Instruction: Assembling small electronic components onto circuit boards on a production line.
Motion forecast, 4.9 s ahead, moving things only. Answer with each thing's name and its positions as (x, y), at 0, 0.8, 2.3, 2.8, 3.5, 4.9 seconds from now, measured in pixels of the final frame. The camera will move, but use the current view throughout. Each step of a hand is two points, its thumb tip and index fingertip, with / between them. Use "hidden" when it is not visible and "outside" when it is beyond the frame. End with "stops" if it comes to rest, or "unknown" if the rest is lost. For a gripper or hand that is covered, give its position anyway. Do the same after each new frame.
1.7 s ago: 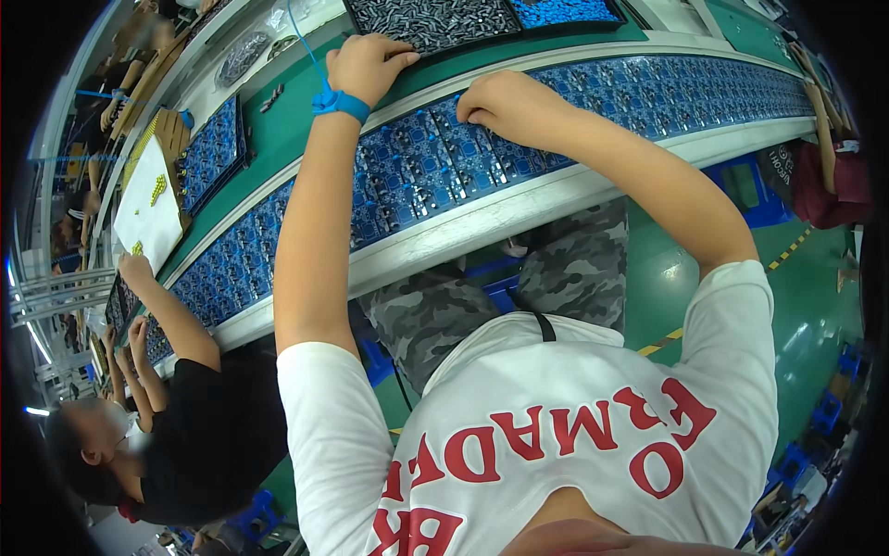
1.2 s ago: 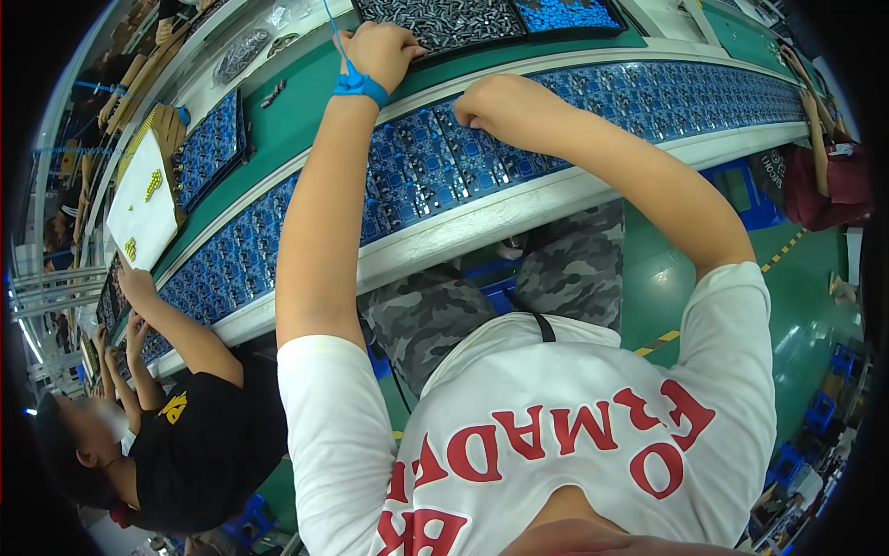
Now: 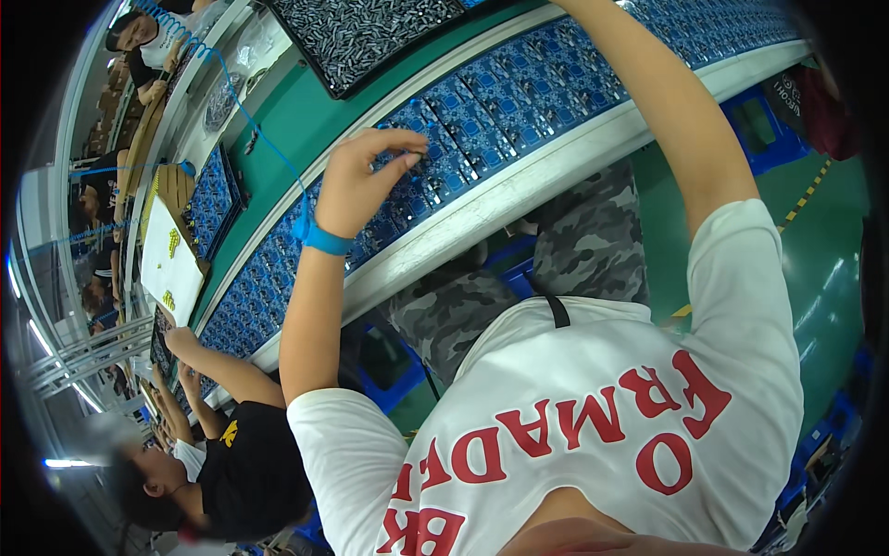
small black capacitor: hidden hidden hidden (394, 142) (428, 195) hidden
left hand: (412, 155)/(420, 137) (417, 163)/(436, 156) (339, 51)/(335, 56) (384, 145)/(386, 145) (415, 196)/(423, 186) (359, 107)/(365, 92)
right hand: outside outside (454, 150)/(448, 146) outside outside outside

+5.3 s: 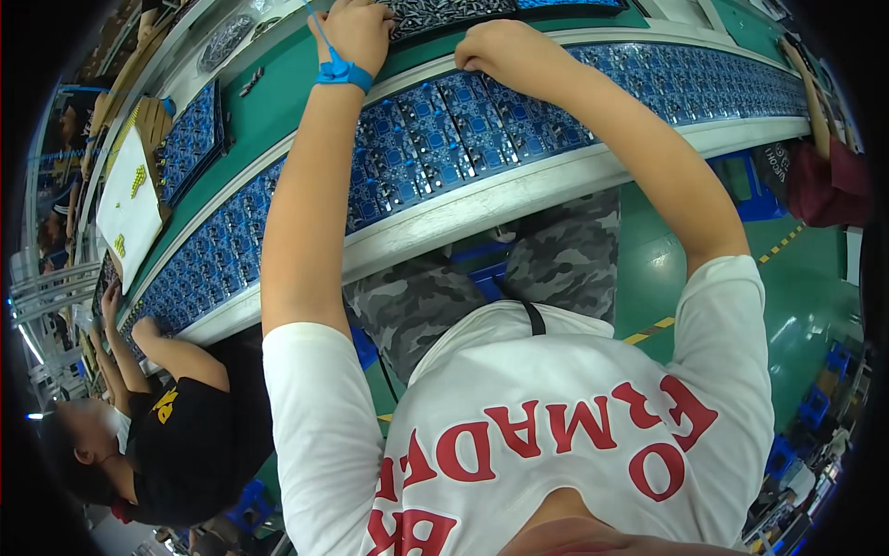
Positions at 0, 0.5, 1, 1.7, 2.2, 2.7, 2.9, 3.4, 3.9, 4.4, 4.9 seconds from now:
small black capacitor: hidden (431, 63) (436, 94) hidden hidden hidden hidden hidden hidden hidden hidden
left hand: (393, 16)/(393, 14) (420, 61)/(429, 52) (430, 95)/(436, 85) (439, 100)/(449, 99) (435, 104)/(451, 102) (428, 111)/(439, 111) (443, 106)/(454, 104) (440, 97)/(449, 95) (402, 11)/(399, 7) (390, 17)/(383, 14) (410, 21)/(400, 24)
right hand: (467, 63)/(463, 58) (469, 67)/(466, 64) outside outside outside (426, 257)/(344, 170) outside (561, 552)/(585, 542) (607, 344)/(600, 327) (470, 87)/(464, 84) (479, 97)/(471, 98)

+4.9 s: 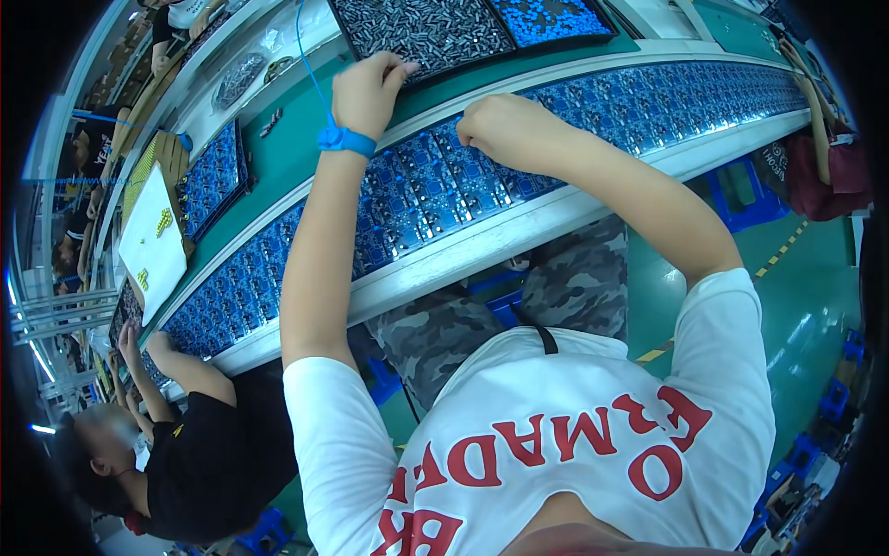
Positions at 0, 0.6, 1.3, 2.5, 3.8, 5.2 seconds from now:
left hand: (411, 69)/(401, 71) (409, 158)/(418, 151) (444, 182)/(451, 178) (386, 69)/(382, 63) (438, 212)/(451, 203) (385, 81)/(383, 72)
right hand: (480, 139)/(472, 140) (508, 25)/(506, 20) (510, 9)/(509, 16) (489, 176)/(477, 172) (508, 30)/(511, 32) (478, 91)/(476, 86)

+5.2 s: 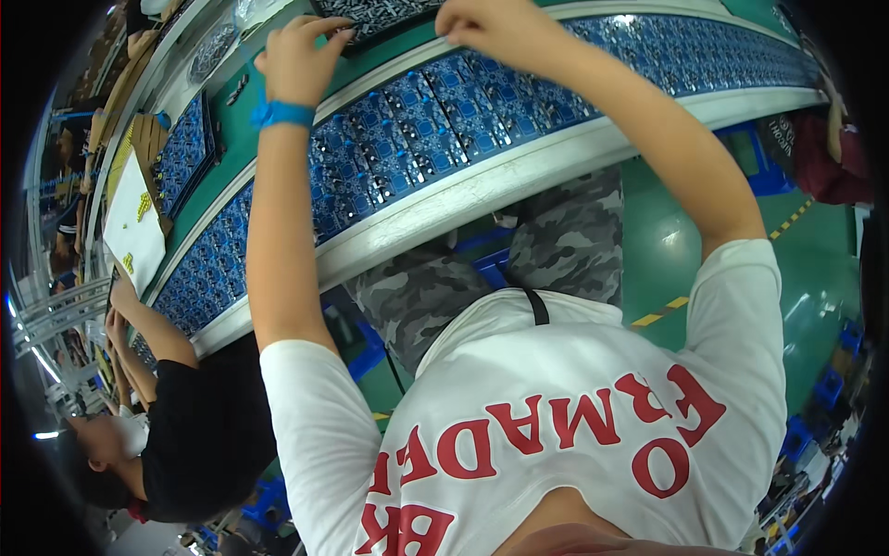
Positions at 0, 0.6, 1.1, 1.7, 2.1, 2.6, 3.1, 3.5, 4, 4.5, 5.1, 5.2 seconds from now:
small black capacitor: (351, 28) (377, 50) (402, 73) hidden hidden hidden hidden hidden hidden hidden hidden hidden
small black capacitor: hidden hidden hidden hidden hidden hidden hidden (392, 87) (406, 109) (415, 115) stops
left hand: (349, 32)/(347, 24) (367, 21)/(364, 13) (395, 74)/(403, 65) (420, 86)/(431, 80) (423, 89)/(432, 87) (356, 29)/(359, 23) (350, 13)/(347, 17) (385, 89)/(390, 77) (399, 111)/(403, 101) (407, 117)/(410, 105) stops
right hand: (451, 35)/(449, 30) (450, 45)/(446, 45) outside outside outside (476, 26)/(476, 26) (463, 79)/(459, 74) (461, 78)/(459, 78) (451, 81)/(452, 79) stops

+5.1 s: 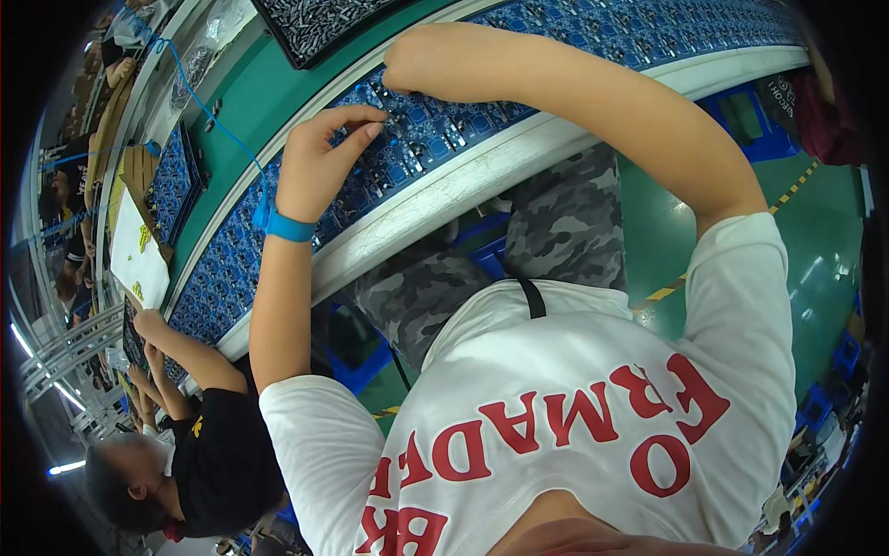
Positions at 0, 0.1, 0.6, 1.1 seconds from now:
small black capacitor: (385, 122) (385, 124) (402, 127) hidden
left hand: (375, 128)/(380, 115) (376, 129)/(381, 116) (392, 130)/(402, 117) (392, 123)/(405, 120)
right hand: (420, 79)/(419, 80) (421, 81)/(421, 82) outside outside

